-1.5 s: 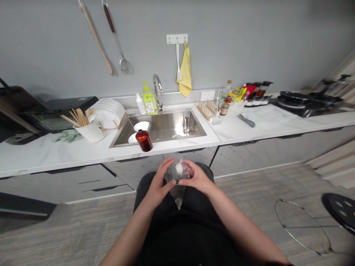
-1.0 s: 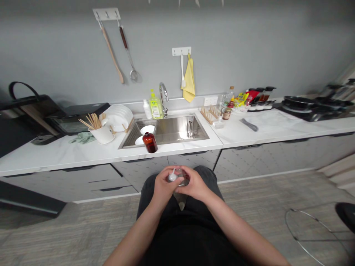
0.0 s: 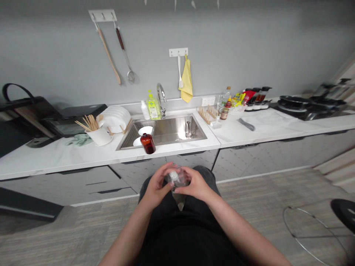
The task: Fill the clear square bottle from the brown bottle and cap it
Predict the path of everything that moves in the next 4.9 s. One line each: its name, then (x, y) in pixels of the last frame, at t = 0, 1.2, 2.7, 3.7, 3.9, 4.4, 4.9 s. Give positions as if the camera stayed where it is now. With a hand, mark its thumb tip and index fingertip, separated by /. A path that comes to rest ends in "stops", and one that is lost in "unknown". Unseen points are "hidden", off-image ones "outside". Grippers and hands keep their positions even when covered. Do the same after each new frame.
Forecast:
clear square bottle: (180, 179) (179, 178) (185, 137) stops
white pump cap: (174, 177) (164, 170) (101, 153) (110, 150) stops
brown bottle: (148, 143) (148, 143) (148, 143) (148, 143) (148, 143) (150, 137) (165, 123)
left hand: (176, 181)/(173, 163) (170, 172)/(166, 165) (107, 147)/(102, 148) (117, 145)/(113, 142) (141, 146)/(130, 138) (156, 138)/(148, 134) (169, 128)/(165, 119)
right hand: (172, 194)/(174, 173) (175, 188)/(177, 172) (182, 141)/(187, 136) (180, 141)/(185, 135) stops

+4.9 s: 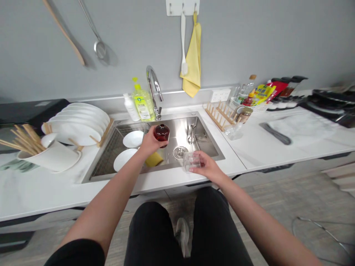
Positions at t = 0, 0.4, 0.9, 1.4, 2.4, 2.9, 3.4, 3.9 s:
clear square bottle: (192, 160) (175, 131) (174, 132) stops
brown bottle: (161, 134) (155, 128) (157, 129) stops
left hand: (168, 142)/(161, 128) (161, 135)/(154, 122) (162, 137)/(157, 124) (160, 137)/(160, 124) (155, 134)/(161, 124) stops
right hand: (188, 169)/(191, 155) (172, 137)/(173, 129) (172, 137)/(174, 130) (172, 137)/(173, 130) (171, 140)/(173, 133) stops

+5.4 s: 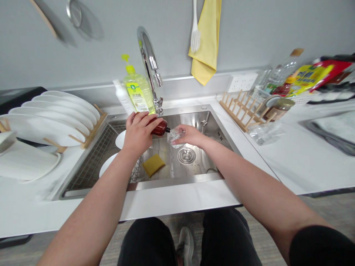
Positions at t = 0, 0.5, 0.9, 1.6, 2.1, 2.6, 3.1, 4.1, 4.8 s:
clear square bottle: (176, 136) (176, 137) (176, 136) (176, 136) (176, 136) (176, 134) (174, 132) (177, 133) (197, 198)
brown bottle: (157, 127) (157, 127) (157, 127) (157, 128) (157, 129) (157, 129) (155, 126) (116, 191) (136, 217)
left hand: (150, 131)/(164, 120) (151, 131)/(164, 120) (151, 131)/(164, 120) (151, 133)/(164, 119) (152, 134)/(160, 120) (155, 135)/(160, 120) (159, 135)/(154, 117) (123, 198)/(109, 174) (151, 228)/(135, 188)
right hand: (172, 143)/(175, 135) (172, 144)/(175, 135) (172, 144)/(175, 136) (172, 144)/(176, 136) (172, 144)/(175, 135) (171, 143)/(175, 134) (170, 141)/(173, 130) (174, 142)/(175, 128) (192, 220)/(196, 185)

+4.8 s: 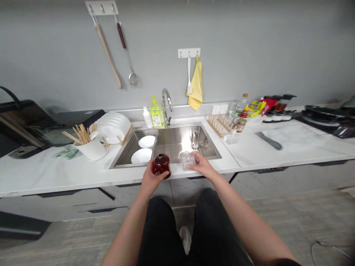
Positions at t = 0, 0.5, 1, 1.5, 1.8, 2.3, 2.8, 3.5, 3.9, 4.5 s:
clear square bottle: (189, 160) (187, 163) (187, 164) (186, 164) (188, 173) (199, 210) (201, 225) (201, 237) stops
white pump cap: (104, 164) (104, 164) (104, 164) (100, 166) (97, 168) (161, 210) (187, 225) (189, 233) (190, 229) (193, 241)
left hand: (168, 171)/(159, 158) (169, 174)/(160, 157) (108, 163)/(102, 160) (108, 165)/(100, 164) (103, 166)/(99, 167) (167, 215)/(162, 205) (193, 234)/(192, 228) (193, 242)/(197, 233) (191, 241)/(193, 215) (192, 254)/(205, 232)
right hand: (186, 167)/(189, 157) (184, 171)/(187, 159) (185, 172)/(187, 159) (184, 172)/(187, 159) (184, 183)/(189, 166) (195, 224)/(199, 197) (198, 240)/(198, 209) (195, 257)/(194, 225) (195, 254)/(195, 221) (196, 255)/(194, 226)

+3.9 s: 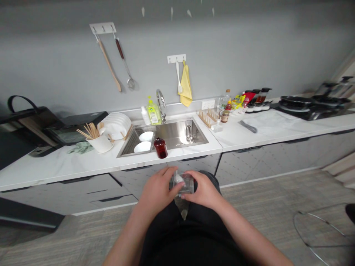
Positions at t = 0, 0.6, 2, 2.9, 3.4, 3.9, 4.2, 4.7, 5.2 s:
clear square bottle: (186, 185) (186, 185) (185, 188) (183, 184) (183, 181) (187, 174) (208, 150) (222, 131) (222, 131)
white pump cap: (179, 180) (180, 184) (177, 186) (175, 181) (174, 177) (182, 170) (206, 148) (224, 127) (224, 127)
left hand: (179, 184)/(180, 170) (179, 190)/(187, 177) (178, 187)/(181, 184) (177, 183)/(180, 176) (177, 180)/(176, 178) (182, 174)/(182, 167) (161, 161)/(162, 158) (145, 153)/(140, 148) (167, 150)/(155, 142)
right hand: (183, 196)/(182, 176) (184, 196)/(182, 179) (182, 199)/(180, 182) (179, 195)/(179, 180) (179, 195)/(178, 176) (185, 184)/(185, 168) (205, 155)/(209, 146) (219, 133)/(228, 132) (218, 132)/(231, 128)

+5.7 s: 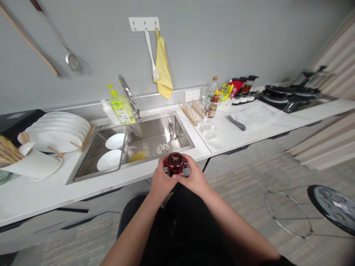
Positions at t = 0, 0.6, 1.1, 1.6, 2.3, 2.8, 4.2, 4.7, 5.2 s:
clear square bottle: (210, 133) (210, 133) (210, 133) (210, 133) (210, 133) (210, 133) (165, 219) (167, 218) (168, 211)
white pump cap: (212, 128) (212, 128) (212, 128) (212, 128) (212, 128) (212, 128) (160, 206) (160, 215) (161, 211)
brown bottle: (175, 164) (201, 136) (197, 130) stops
left hand: (180, 173)/(169, 157) (140, 163)/(138, 156) (141, 163)/(139, 158) (139, 161)/(137, 158) (132, 161)/(128, 155) (131, 160)/(127, 156) (153, 230)/(163, 214) (166, 246)/(157, 219) (160, 238)/(154, 202)
right hand: (172, 177)/(178, 155) (196, 140)/(205, 131) (192, 133)/(202, 125) (183, 146)/(187, 148) (175, 145)/(183, 150) (206, 136)/(219, 127) (167, 247)/(160, 204) (163, 250)/(160, 212) (164, 241)/(164, 205)

